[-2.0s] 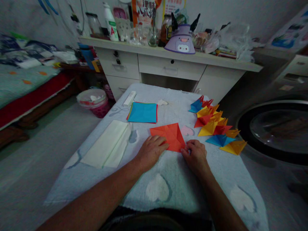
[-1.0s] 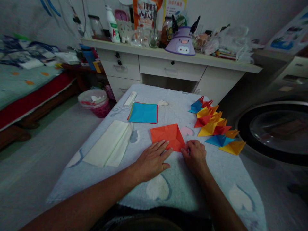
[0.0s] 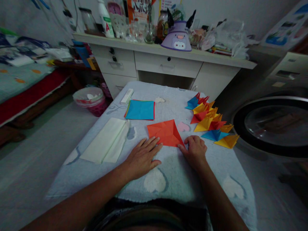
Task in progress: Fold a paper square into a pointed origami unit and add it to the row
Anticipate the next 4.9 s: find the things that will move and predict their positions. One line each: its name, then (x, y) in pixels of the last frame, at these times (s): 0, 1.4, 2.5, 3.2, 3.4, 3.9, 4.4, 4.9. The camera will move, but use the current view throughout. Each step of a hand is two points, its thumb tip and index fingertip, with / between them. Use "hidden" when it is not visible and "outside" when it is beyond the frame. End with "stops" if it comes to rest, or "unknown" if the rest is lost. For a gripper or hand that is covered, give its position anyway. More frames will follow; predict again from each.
left hand: (160, 162)/(163, 146) (156, 158)/(156, 144) (154, 156)/(153, 145) (153, 156)/(153, 145) (154, 156)/(154, 145) (151, 146)/(156, 141) (152, 153)/(154, 148) (151, 153)/(153, 147)
right hand: (180, 144)/(185, 143) (161, 156)/(159, 144) (186, 161)/(184, 149) (164, 143)/(163, 135) (162, 141)/(163, 132) (161, 141)/(161, 132) (163, 142)/(167, 125) (183, 144)/(188, 129)

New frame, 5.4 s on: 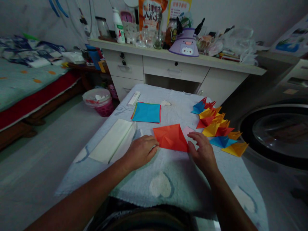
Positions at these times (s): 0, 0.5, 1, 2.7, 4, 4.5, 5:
left hand: (157, 146)/(160, 147) (156, 133)/(162, 124) (154, 137)/(161, 133) (163, 155)/(167, 156) (168, 151)/(166, 152) (165, 144)/(164, 144) (161, 146)/(168, 140)
right hand: (190, 142)/(187, 135) (170, 145)/(167, 133) (183, 145)/(177, 144) (187, 158)/(183, 155) (182, 153)/(180, 154) (183, 152)/(181, 153) (183, 151)/(183, 153)

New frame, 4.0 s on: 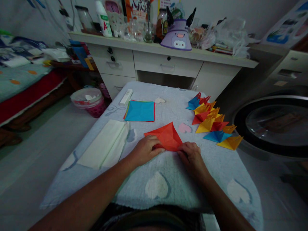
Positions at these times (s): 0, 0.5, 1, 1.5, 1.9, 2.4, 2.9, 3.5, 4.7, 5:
left hand: (164, 150)/(162, 151) (161, 143)/(160, 143) (157, 145)/(164, 139) (156, 147)/(162, 143) (165, 156)/(169, 153) (165, 160)/(171, 154) (165, 161)/(171, 154) stops
right hand: (179, 151)/(176, 152) (179, 149)/(178, 151) (179, 148)/(179, 150) (179, 149)/(181, 151) (180, 150)/(181, 151) (181, 150)/(181, 151) (182, 149)/(183, 150) (186, 149)/(184, 146) (185, 150)/(188, 141) (188, 152)/(186, 150)

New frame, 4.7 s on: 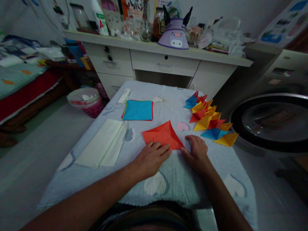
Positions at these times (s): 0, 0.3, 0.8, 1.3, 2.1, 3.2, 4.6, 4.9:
left hand: (163, 159)/(171, 152) (163, 158)/(172, 152) (173, 169)/(176, 152) (173, 169)/(176, 151) (173, 168)/(176, 150) (173, 168)/(176, 151) (151, 169)/(151, 155) (147, 161)/(145, 157)
right hand: (183, 147)/(186, 139) (186, 150)/(184, 148) (185, 147)/(183, 148) (182, 148)/(184, 148) (181, 148)/(184, 144) (191, 149)/(182, 144) (174, 154)/(171, 150) (173, 155)/(170, 150)

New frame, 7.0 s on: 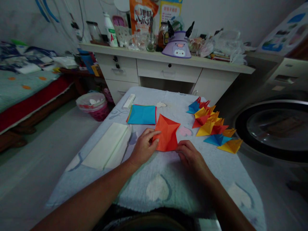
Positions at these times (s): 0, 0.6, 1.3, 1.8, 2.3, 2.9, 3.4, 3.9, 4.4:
red-orange origami paper square: (167, 133) (166, 135) (165, 141) stops
left hand: (157, 139)/(162, 133) (156, 141)/(160, 136) (152, 141)/(157, 139) (151, 150)/(165, 145) (162, 152)/(165, 151) (160, 148)/(155, 151) (157, 146)/(160, 136) (157, 147)/(161, 145) (171, 164)/(177, 157)
right hand: (181, 152)/(174, 151) (179, 151)/(173, 149) (184, 150)/(179, 151) (185, 150)/(179, 149) (181, 152)/(178, 151) (182, 150)/(180, 151) (182, 148)/(181, 150) stops

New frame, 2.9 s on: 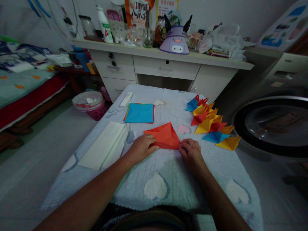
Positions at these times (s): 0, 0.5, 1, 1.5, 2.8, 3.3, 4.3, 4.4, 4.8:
left hand: (158, 146)/(153, 149) (155, 144)/(158, 135) (155, 145)/(159, 144) (169, 162)/(175, 155) (170, 165)/(173, 152) (170, 165)/(173, 151) (158, 167)/(159, 152) (155, 166)/(156, 153) (151, 165)/(151, 153)
right hand: (180, 148)/(179, 149) (180, 146)/(180, 148) (180, 146)/(181, 148) (179, 146)/(181, 148) (180, 145)/(185, 139) (188, 145)/(190, 139) (175, 155)/(168, 149) (175, 156)/(168, 149) (182, 156)/(176, 150)

